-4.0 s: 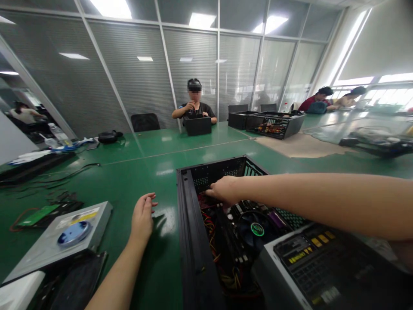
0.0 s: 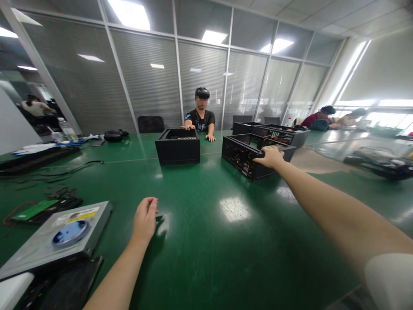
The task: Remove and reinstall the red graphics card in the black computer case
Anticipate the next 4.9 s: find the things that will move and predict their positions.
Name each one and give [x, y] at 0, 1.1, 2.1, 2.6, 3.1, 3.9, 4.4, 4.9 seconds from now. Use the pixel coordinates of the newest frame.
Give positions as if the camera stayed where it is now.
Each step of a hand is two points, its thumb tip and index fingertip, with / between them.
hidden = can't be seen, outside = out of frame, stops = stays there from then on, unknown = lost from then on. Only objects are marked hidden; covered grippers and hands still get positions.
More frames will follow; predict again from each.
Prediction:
black open computer case: [179, 146] [179, 146] [179, 146] [179, 146] [179, 146] [179, 146] [179, 146] [263, 170]
black open computer case: [257, 157] [264, 245] [264, 245] [264, 245] [245, 206] [211, 137] stops
red graphics card: hidden hidden [229, 185] [182, 134] stops
left hand: [155, 200]/[158, 201] [152, 199]/[155, 200] [158, 200]/[161, 202] [155, 200]/[159, 202] [153, 200]/[155, 202] [153, 200]/[150, 197] [160, 203]/[157, 198] [160, 201]/[157, 198]

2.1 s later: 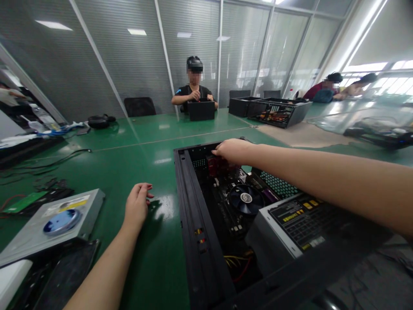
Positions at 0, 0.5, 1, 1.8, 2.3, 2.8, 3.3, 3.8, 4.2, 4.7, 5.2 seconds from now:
black open computer case: [201, 110] [201, 110] [201, 110] [201, 110] [201, 110] [257, 148] [265, 197] [261, 239] stops
black open computer case: [255, 220] [255, 220] [233, 182] [190, 107] stops
slim red graphics card: [209, 179] [209, 179] [209, 179] [209, 179] [209, 179] [209, 179] [209, 179] [221, 183] [221, 185] [219, 177] [225, 180]
red graphics card: [223, 166] [168, 113] [168, 113] [168, 113] [168, 113] [168, 113] hidden hidden hidden hidden hidden
left hand: [146, 185]/[151, 187] [142, 185]/[148, 187] [140, 186]/[144, 187] [140, 186]/[138, 182] [147, 188]/[145, 184] [149, 186]/[146, 184] [148, 186]/[145, 183] [149, 186]/[147, 184] [155, 186]/[152, 181] stops
right hand: [224, 155]/[214, 154] [257, 166]/[241, 152] unknown

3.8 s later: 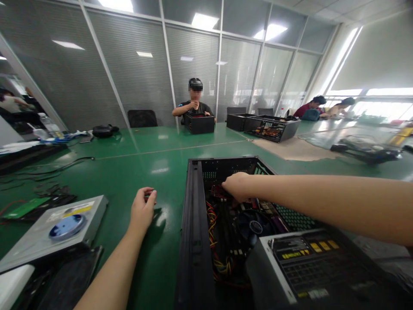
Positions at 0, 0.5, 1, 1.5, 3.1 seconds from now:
black open computer case: [258, 241] [258, 241] [258, 241] [258, 241] [234, 224]
slim red graphics card: [223, 191] [222, 193] [221, 185] [227, 188] [217, 180]
left hand: [156, 192]/[154, 191] [162, 193]/[158, 188] [163, 193]/[159, 189] [164, 193]/[160, 189] [128, 194]/[127, 193]
right hand: [236, 210]/[230, 194] [232, 194]/[227, 189] [229, 178]/[225, 180] [232, 186]/[229, 184] [278, 266]/[239, 266]

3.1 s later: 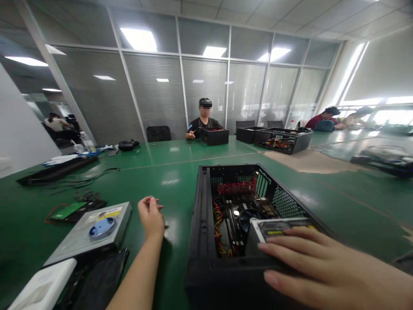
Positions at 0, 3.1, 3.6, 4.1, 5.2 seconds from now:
black open computer case: [252, 232] [215, 136] stops
right hand: [298, 273]/[260, 264] [242, 181]/[240, 179] [257, 196]/[253, 186] unknown

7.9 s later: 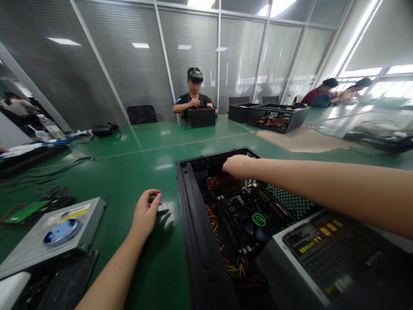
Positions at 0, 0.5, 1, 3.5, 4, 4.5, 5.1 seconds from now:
black open computer case: [261, 237] [261, 237] hidden [195, 117] stops
black open computer case: [202, 117] [202, 117] [202, 117] [231, 140] [233, 137] [234, 188] [239, 239]
red graphics card: [171, 118] [171, 118] [171, 118] [171, 118] [171, 118] [171, 118] [210, 179]
left hand: [161, 195]/[160, 193] [159, 196]/[158, 194] [119, 198]/[120, 198] [158, 209]/[153, 206] [157, 203]/[154, 205] [150, 196]/[148, 199] [150, 198]/[148, 198]
right hand: [233, 176]/[230, 175] [260, 211]/[243, 181] unknown

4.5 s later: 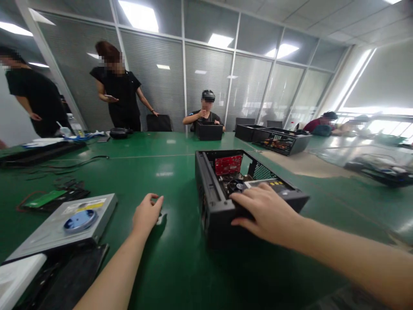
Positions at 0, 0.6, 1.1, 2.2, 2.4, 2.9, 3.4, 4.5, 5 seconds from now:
black open computer case: [245, 196] [247, 246] [247, 246] [220, 222] [183, 157] [174, 137] stops
slim red graphics card: [244, 186] [244, 186] [244, 186] [244, 186] [244, 186] [244, 186] [244, 186] [244, 186] [220, 192]
red graphics card: [228, 164] [220, 187] [219, 181] [212, 175] [212, 175] [212, 175] hidden hidden hidden
left hand: [163, 197]/[159, 200] [163, 199]/[160, 199] [166, 201]/[162, 199] [129, 196]/[126, 197] [131, 195]/[129, 196] [143, 193]/[143, 193] [160, 196]/[157, 196] [163, 196]/[159, 195] [166, 198]/[162, 197]
right hand: [235, 221]/[232, 199] [220, 187]/[218, 176] [227, 177]/[221, 172] [247, 234]/[223, 207] [198, 173]/[188, 154] [173, 190]/[172, 179] [241, 188]/[241, 175] [236, 213]/[228, 197] [228, 188]/[223, 187]

